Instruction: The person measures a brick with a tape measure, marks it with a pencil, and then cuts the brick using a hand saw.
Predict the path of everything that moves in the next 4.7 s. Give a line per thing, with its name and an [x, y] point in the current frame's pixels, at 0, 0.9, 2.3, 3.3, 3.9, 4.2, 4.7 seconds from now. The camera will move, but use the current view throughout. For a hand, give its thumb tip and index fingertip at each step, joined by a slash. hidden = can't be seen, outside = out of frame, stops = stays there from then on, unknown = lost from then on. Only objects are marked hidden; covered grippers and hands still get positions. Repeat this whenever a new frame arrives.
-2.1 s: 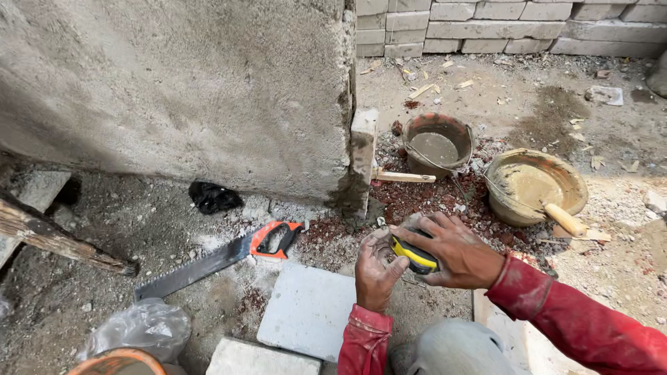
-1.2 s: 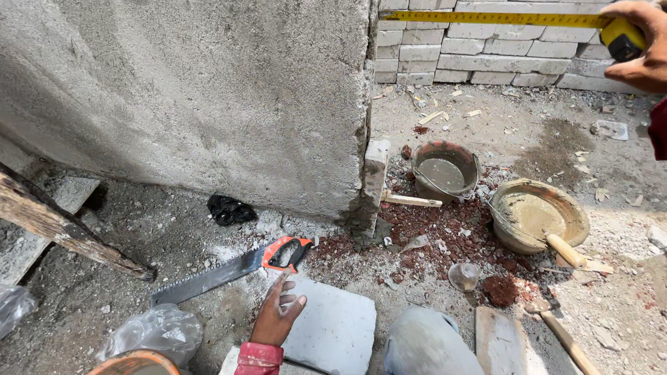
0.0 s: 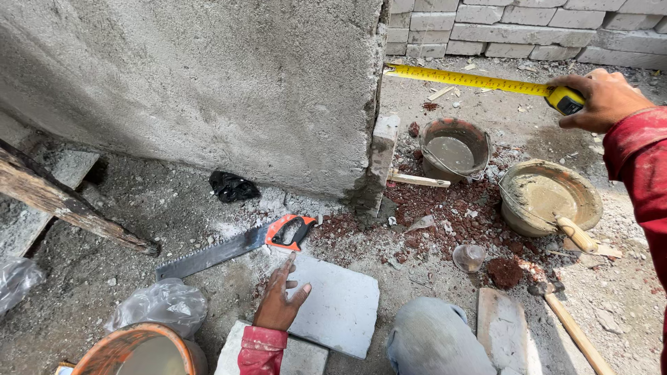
yellow and black tape measure: [565, 99] [598, 248] hidden hidden [436, 305] [436, 305] [416, 307]
smooth bluish-white brick: [331, 305] [331, 305] [249, 281] [272, 237] stops
white brick with rough grey patch: [286, 356] [286, 356] [286, 356] [265, 374] [227, 259] stops
left hand: [309, 289]/[291, 256] [242, 257]/[213, 224] [230, 319]/[197, 309] outside [224, 342]/[185, 334] outside outside/[275, 374]
right hand: [559, 129]/[552, 87] [570, 260]/[575, 234] [286, 267]/[301, 256] [312, 356]/[311, 318] [340, 238]/[339, 233] [523, 252]/[528, 258] [420, 325]/[410, 278]

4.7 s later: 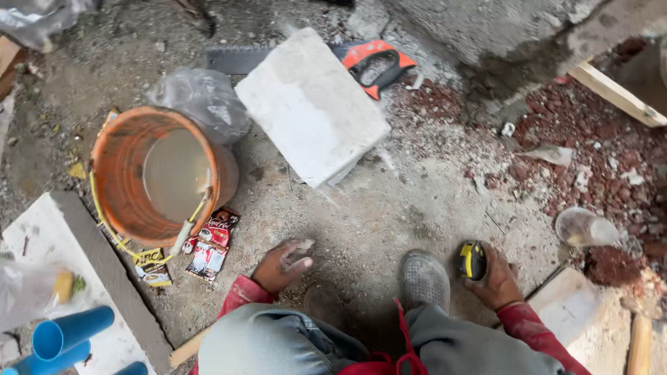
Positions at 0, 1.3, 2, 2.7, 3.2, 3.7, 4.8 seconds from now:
yellow and black tape measure: [472, 260] [278, 215] [205, 169] [269, 253] [351, 254] [310, 291] hidden
white brick with rough grey patch: [312, 106] [284, 142] [234, 200] stops
left hand: [311, 263]/[309, 241] [302, 226]/[279, 184] [228, 179]/[226, 135] [293, 252]/[276, 217] [363, 253]/[336, 220] [329, 280]/[307, 251] [319, 319]/[314, 303]
right hand: [462, 277]/[482, 231] [341, 141]/[347, 114] [283, 100]/[282, 90] unknown

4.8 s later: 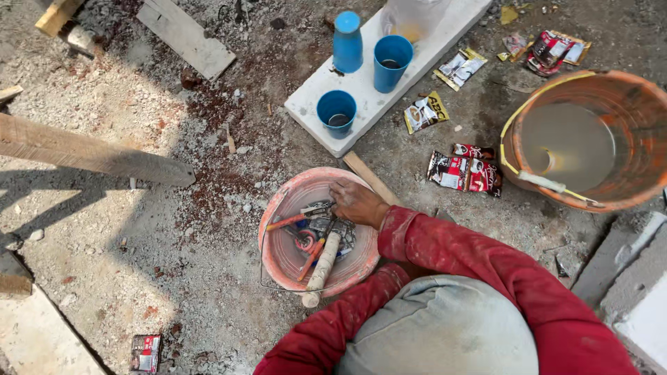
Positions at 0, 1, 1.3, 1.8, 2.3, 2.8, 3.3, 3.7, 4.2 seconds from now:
yellow and black tape measure: hidden [509, 238] [527, 247] [539, 274] [541, 265] [551, 266] [547, 265] [552, 266] [558, 243]
short dark pencil: hidden outside outside [651, 353] outside outside outside outside outside
left hand: [431, 279]/[439, 267] [508, 258]/[521, 241] [522, 264]/[539, 253] [544, 292]/[553, 272] [549, 286]/[558, 273] [556, 289]/[564, 267] [549, 282]/[561, 265] [555, 285]/[569, 272] [559, 263]/[579, 248]
right hand: [333, 212]/[335, 196] outside outside [629, 342]/[643, 328] outside [657, 354]/outside [659, 353]/outside [653, 350]/[662, 350] [653, 350]/[662, 350]

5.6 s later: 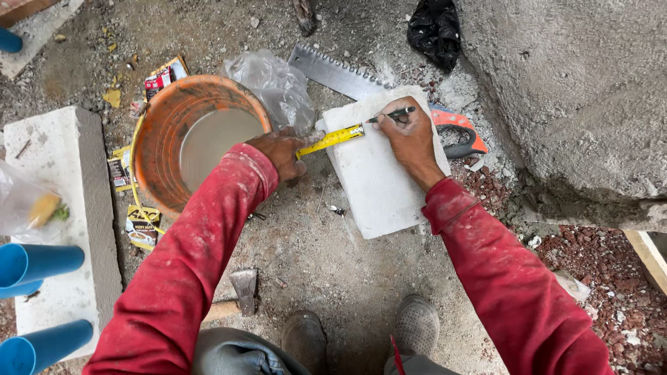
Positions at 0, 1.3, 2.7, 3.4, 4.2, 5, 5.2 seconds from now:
yellow and black tape measure: [291, 157] [293, 152] [287, 152] [345, 133] [308, 142] [309, 147] [310, 148]
short dark pencil: [392, 115] [377, 118] [375, 113] [430, 95] [427, 77] [397, 92] [398, 92]
left hand: [302, 169]/[303, 144] [304, 164]/[311, 133] [299, 164]/[301, 135] [357, 143]/[372, 113] [314, 155]/[330, 123] [314, 162]/[333, 130] [314, 162]/[333, 132]
right hand: [380, 117]/[386, 113] [372, 121]/[376, 120] [368, 119]/[371, 116] [415, 102]/[418, 109] [432, 54]/[421, 80] [387, 108]/[390, 103] [387, 108]/[390, 104]

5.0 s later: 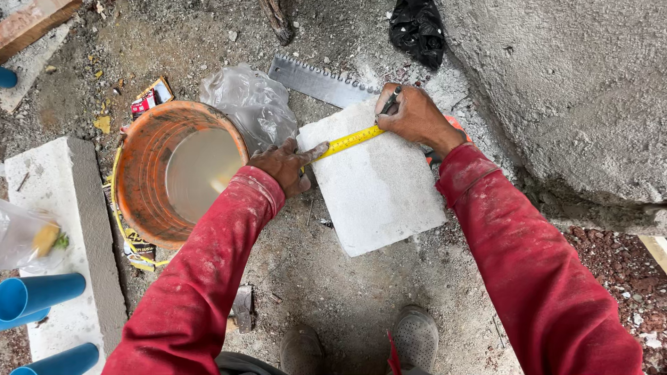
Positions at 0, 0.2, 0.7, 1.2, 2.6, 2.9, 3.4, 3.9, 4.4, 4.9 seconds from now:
yellow and black tape measure: [299, 168] [300, 168] [305, 181] [352, 245] [350, 249] [351, 256] [348, 267] [318, 274] [318, 282] [315, 282]
short dark pencil: [389, 103] [390, 104] [409, 93] [495, 173] [460, 190] [457, 191] [465, 194] [507, 196] [468, 241] [469, 241]
left hand: [305, 183]/[323, 147] [305, 182]/[324, 148] [316, 191]/[337, 151] [363, 257]/[371, 227] [366, 260]/[373, 231] [358, 266]/[374, 235] [357, 281]/[366, 254] [330, 286]/[336, 258] [330, 292]/[341, 262] [327, 292]/[325, 275]
right hand: [380, 121]/[382, 115] [379, 122]/[382, 117] [390, 109]/[395, 105] [470, 183]/[474, 181] [449, 204]/[449, 201] [447, 205]/[449, 202] [453, 208]/[453, 203] [498, 204]/[489, 208] [449, 245]/[450, 232] [447, 245]/[446, 236]

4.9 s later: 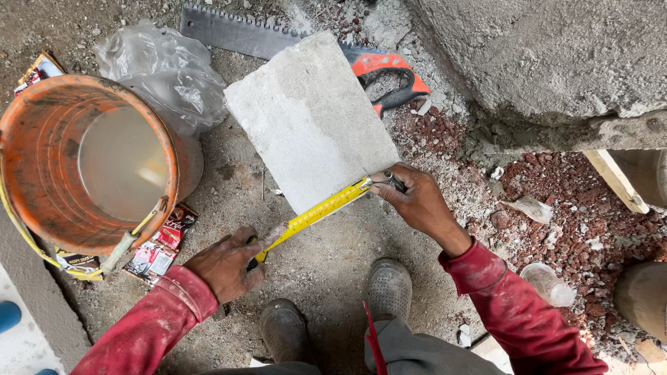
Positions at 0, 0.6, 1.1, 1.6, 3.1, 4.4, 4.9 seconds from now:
yellow and black tape measure: [253, 260] [219, 269] [237, 259] [252, 250] stops
short dark pencil: [393, 182] [315, 266] [327, 287] hidden hidden hidden [265, 333]
left hand: [264, 268]/[261, 251] [233, 273]/[221, 229] [292, 251]/[270, 220] [220, 322]/[204, 314] outside outside outside
right hand: [372, 192]/[371, 183] [311, 272]/[312, 259] [335, 280]/[339, 284] [416, 118]/[416, 114] [361, 264]/[352, 248] [379, 250]/[366, 237] [317, 133]/[314, 125]

